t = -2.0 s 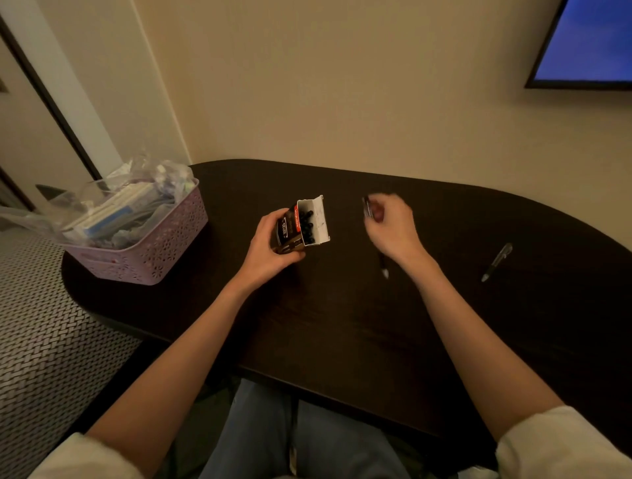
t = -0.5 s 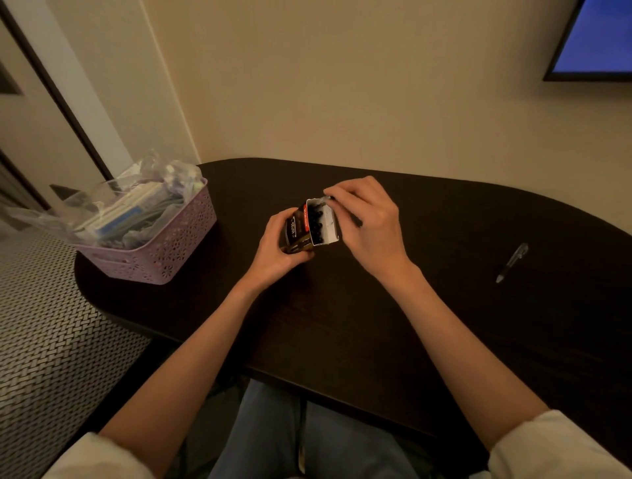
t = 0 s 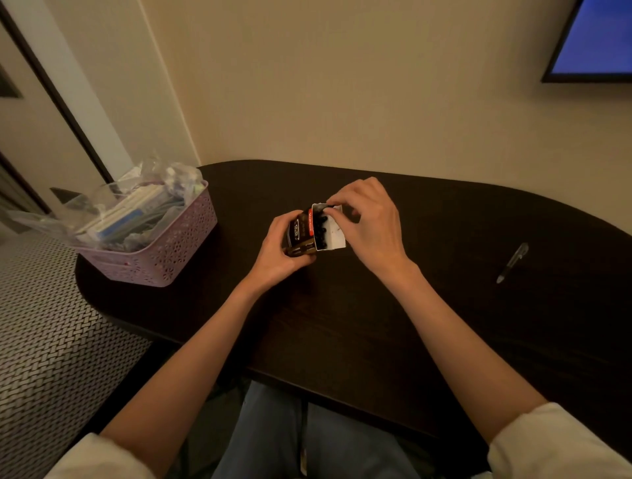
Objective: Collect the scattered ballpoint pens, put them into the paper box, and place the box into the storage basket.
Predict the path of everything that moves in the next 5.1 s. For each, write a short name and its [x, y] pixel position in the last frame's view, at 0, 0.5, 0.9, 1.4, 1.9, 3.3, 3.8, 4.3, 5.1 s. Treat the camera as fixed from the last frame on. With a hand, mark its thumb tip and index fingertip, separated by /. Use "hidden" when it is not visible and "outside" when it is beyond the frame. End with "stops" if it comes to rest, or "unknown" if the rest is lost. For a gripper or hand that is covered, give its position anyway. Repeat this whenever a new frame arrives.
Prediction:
black ballpoint pen: [512, 263] [512, 263] [512, 263] [458, 235] [388, 200] [323, 199] [313, 205] [306, 207] hidden
black and gold paper pen box: [308, 230] [308, 231] [316, 232] [332, 236] [308, 229] [300, 228] [300, 231] [301, 230] [308, 232]
left hand: [314, 256]/[303, 214] [314, 256]/[303, 214] [320, 258]/[309, 215] [332, 261]/[327, 218] [315, 257]/[307, 214] [310, 255]/[301, 212] [313, 257]/[302, 214] stops
right hand: [329, 208]/[332, 201] [324, 213]/[327, 209] [413, 215]/[419, 206] [462, 263]/[494, 251] [386, 207]/[377, 194] [312, 206]/[315, 200] [313, 208]/[316, 197] [316, 211]/[310, 198] [320, 211]/[315, 202]

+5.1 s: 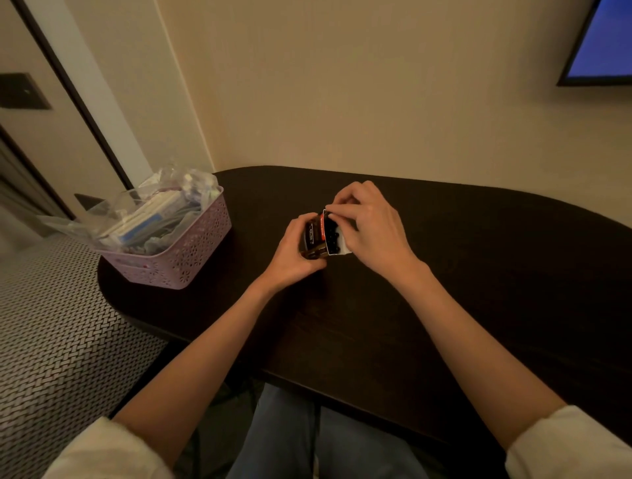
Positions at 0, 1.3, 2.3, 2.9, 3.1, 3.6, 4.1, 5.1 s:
black and gold paper pen box: [321, 236] [294, 250] [300, 246] [305, 244] [304, 245] [293, 252] [292, 255] [289, 230]
left hand: [326, 261]/[319, 218] [312, 258]/[289, 225] [306, 213]/[292, 198] [320, 251]/[303, 206] [317, 246]/[301, 205] [279, 207]/[285, 198] [277, 224]/[281, 206] [273, 256]/[272, 243]
right hand: [333, 216]/[329, 207] [297, 194]/[303, 188] [314, 198]/[305, 189] [316, 207]/[305, 195] [321, 205]/[311, 194] [306, 211]/[292, 203] [304, 228]/[299, 209] [302, 195]/[302, 184]

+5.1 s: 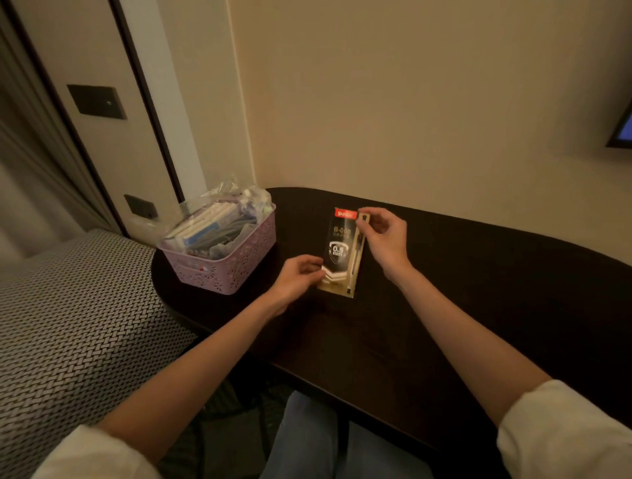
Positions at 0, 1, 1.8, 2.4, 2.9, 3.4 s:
black and gold paper pen box: [342, 252] [220, 218] [221, 227] [228, 216] [291, 192] [293, 182]
pink plastic storage basket: [221, 247] [221, 247] [221, 247] [239, 231] [302, 210] [302, 202]
left hand: [323, 274]/[321, 262] [225, 237]/[206, 220] [192, 250]/[151, 266] [203, 237]/[203, 227] [257, 203]/[266, 209] [265, 193]/[267, 191]
right hand: [358, 221]/[359, 211] [239, 202]/[247, 205] [267, 201]/[282, 194] [277, 207]/[288, 204] [333, 202]/[348, 204] [317, 214]/[343, 206]

